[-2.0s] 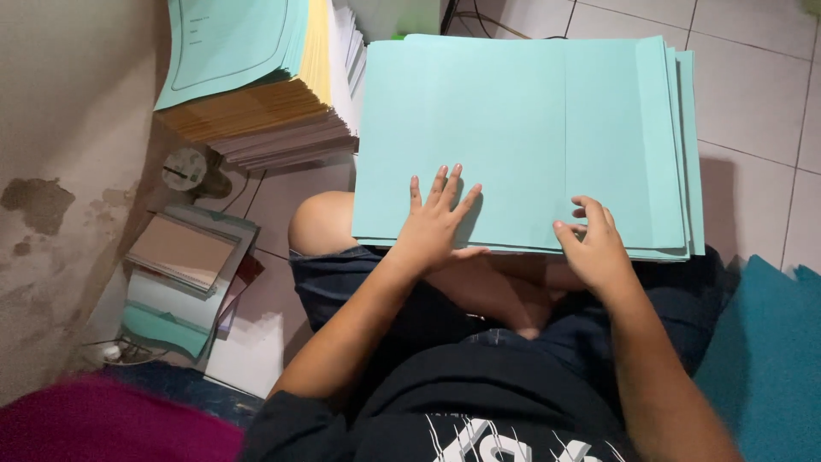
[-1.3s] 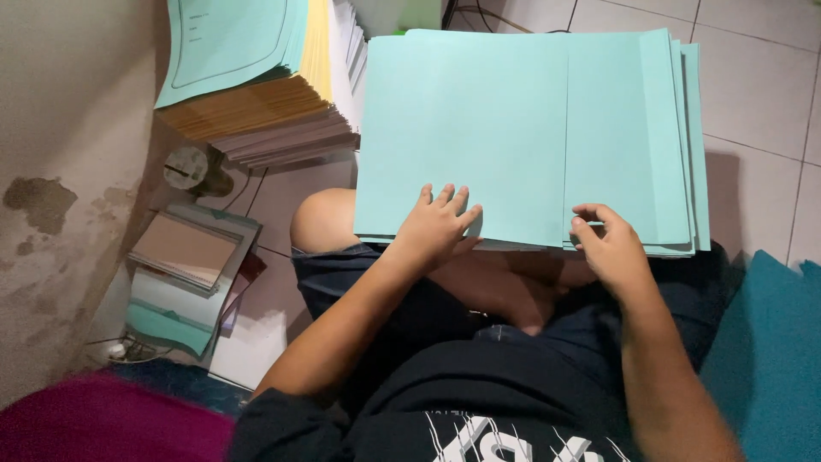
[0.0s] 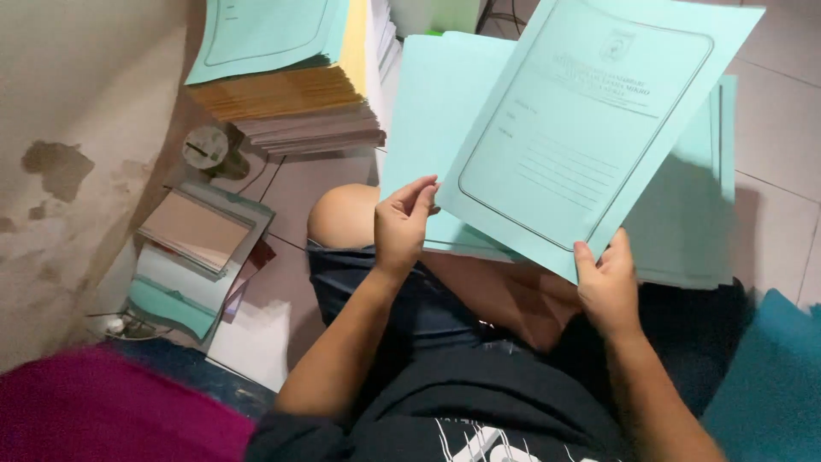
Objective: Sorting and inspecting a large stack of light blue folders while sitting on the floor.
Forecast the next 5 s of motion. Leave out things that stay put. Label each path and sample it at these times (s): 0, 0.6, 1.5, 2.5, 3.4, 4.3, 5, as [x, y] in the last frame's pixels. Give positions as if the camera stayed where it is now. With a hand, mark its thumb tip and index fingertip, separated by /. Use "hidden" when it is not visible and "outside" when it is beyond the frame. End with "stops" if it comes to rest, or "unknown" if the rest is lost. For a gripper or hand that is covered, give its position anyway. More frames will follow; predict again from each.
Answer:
light blue folder: [594, 128] [405, 62] [279, 42] outside stops
light blue folder: [443, 115] [443, 115] [443, 115] [443, 115] [678, 140] [634, 126] [606, 126]
left hand: [433, 192]/[433, 177] [274, 114]/[286, 149] [181, 61]/[186, 52] [357, 149]/[358, 128] [671, 200]/[714, 189] [680, 210]/[712, 188] [667, 200]/[676, 176]
right hand: [583, 242]/[592, 233] [430, 103]/[441, 88] [331, 31]/[338, 29] [538, 176]/[546, 143] [694, 251]/[735, 226] [691, 237]/[716, 223] [682, 241]/[675, 228]

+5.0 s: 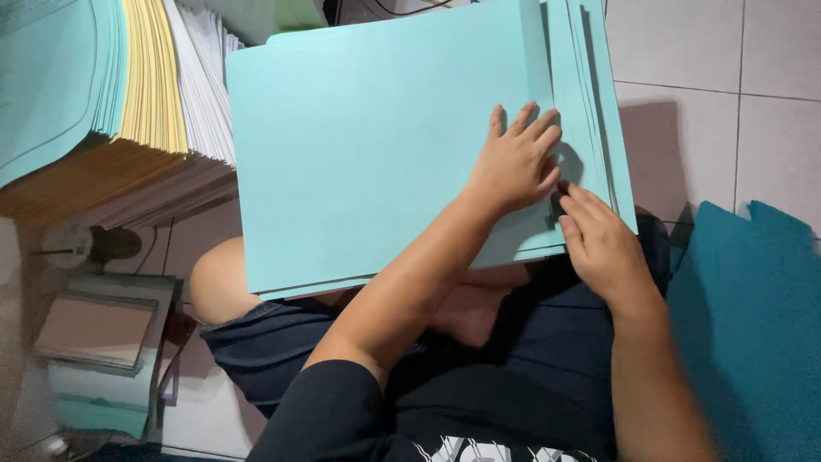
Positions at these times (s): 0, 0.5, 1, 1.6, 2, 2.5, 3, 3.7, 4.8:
light blue folder: [398, 148] [389, 147] [398, 145] [380, 150] [404, 145] [416, 139] [403, 139] [405, 167] [406, 152]
left hand: [553, 166]/[555, 136] [534, 147]/[528, 102] [534, 130]/[513, 88] [551, 25]/outside [539, 207]/[554, 166] [516, 217]/[527, 195] [392, 205]/[403, 197] [316, 230]/[306, 199] [353, 229]/[323, 188]
right hand: [569, 216]/[563, 199] [542, 108]/[532, 67] [550, 149]/[546, 104] [563, 225]/[567, 178] [571, 223]/[569, 184] [571, 210]/[576, 199] [418, 297]/[414, 283] [450, 299]/[442, 210] [401, 77]/[426, 34]

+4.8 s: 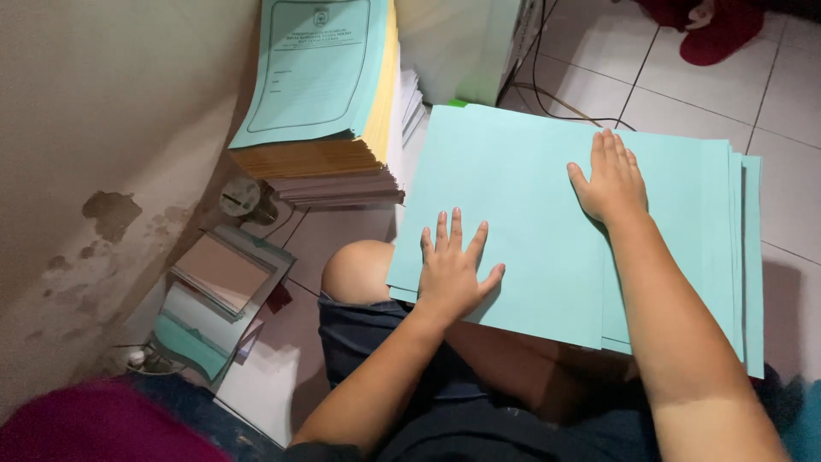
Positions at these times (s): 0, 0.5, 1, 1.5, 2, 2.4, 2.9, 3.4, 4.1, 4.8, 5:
light blue folder: [532, 225] [537, 221] [537, 221] [541, 222] [540, 222] [540, 220] [538, 220] [540, 202] [317, 101] [305, 110] [320, 88]
left hand: [504, 267]/[486, 227] [523, 221]/[504, 188] [515, 176]/[497, 145] [509, 233]/[489, 197] [514, 226]/[489, 188] [522, 150]/[506, 118] [510, 322]/[536, 286] [473, 315]/[485, 317] [223, 101]/[214, 96] [235, 118]/[242, 116] [242, 120]/[229, 113]
right hand: [570, 166]/[598, 141] [564, 259]/[599, 227] [565, 256]/[601, 223] [561, 234]/[595, 205] [572, 188]/[603, 158] [575, 313]/[604, 273] [677, 278]/[637, 247] [536, 291]/[528, 273] [367, 57]/[373, 61] [346, 78]/[356, 58] [363, 73]/[366, 71]

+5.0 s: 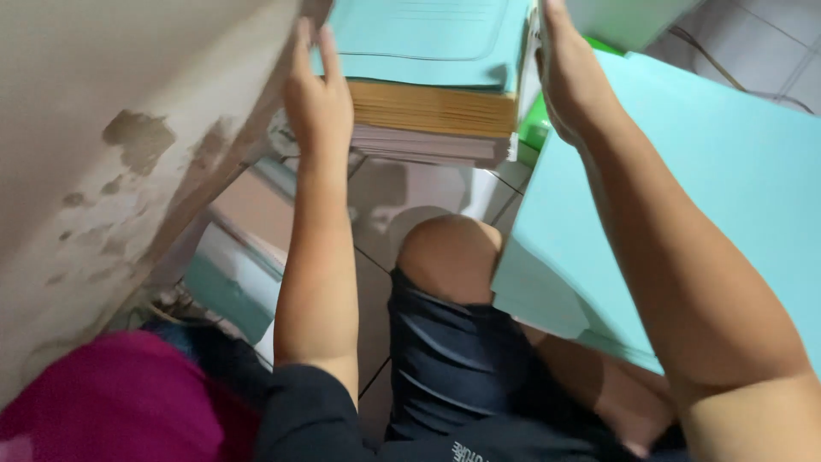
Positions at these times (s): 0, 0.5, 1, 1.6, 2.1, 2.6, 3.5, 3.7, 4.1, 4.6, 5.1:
light blue folder: [718, 193] [755, 253] [758, 258] [728, 250] [719, 241] [685, 221] [672, 223] [679, 221] [709, 232] [712, 251] outside
stack of unfolded light blue folders: [680, 225] [694, 237] [665, 227] [694, 244] stops
left hand: [325, 37]/[301, 21] [556, 235]/[536, 199] [544, 222]/[506, 177] [811, 356]/outside outside outside outside outside outside outside [743, 311]/[725, 317]

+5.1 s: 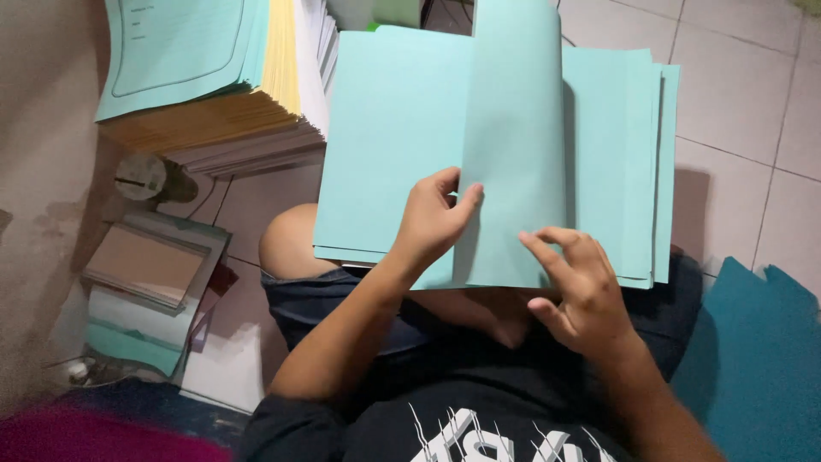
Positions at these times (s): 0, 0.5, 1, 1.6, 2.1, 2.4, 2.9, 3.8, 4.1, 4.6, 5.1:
light blue folder: [500, 154] [462, 169] [469, 174] [468, 168] [464, 169] [471, 153] [469, 133] [197, 35] [197, 29] [182, 29] [187, 0]
left hand: [481, 190]/[475, 199] [436, 185]/[418, 142] [485, 136]/[472, 88] [480, 115]/[449, 73] [429, 73]/[408, 38] [491, 243]/[486, 170] [443, 251]/[455, 231] [53, 55]/[31, 44] [99, 91]/[96, 76] [129, 109]/[85, 79] [273, 186]/[261, 159]
right hand: [525, 299]/[528, 232] [511, 238]/[527, 198] [515, 117]/[524, 78] [516, 233]/[526, 189] [513, 107]/[523, 69] [514, 107]/[525, 68] [589, 162]/[589, 142] outside outside [223, 23]/outside [452, 159]/[455, 121]

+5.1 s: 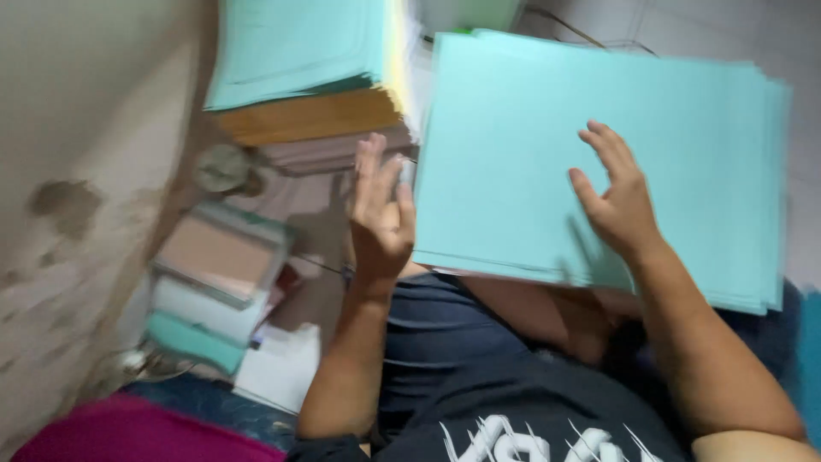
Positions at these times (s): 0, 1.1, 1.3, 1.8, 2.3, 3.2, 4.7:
light blue folder: [577, 164] [599, 162] [605, 163] [601, 160] [601, 159] [566, 160] [550, 159]
left hand: [401, 188]/[394, 159] [695, 196]/[711, 188] [716, 206]/[738, 193] [730, 240]/[777, 225] [727, 222]/[781, 202] [712, 191]/[721, 151] [705, 183]/[703, 139]
right hand: [574, 171]/[581, 131] [734, 256]/[767, 245] [737, 257]/[766, 245] [751, 260]/[772, 244] [750, 254]/[765, 244] [734, 195]/[728, 158] [715, 127]/[720, 90]

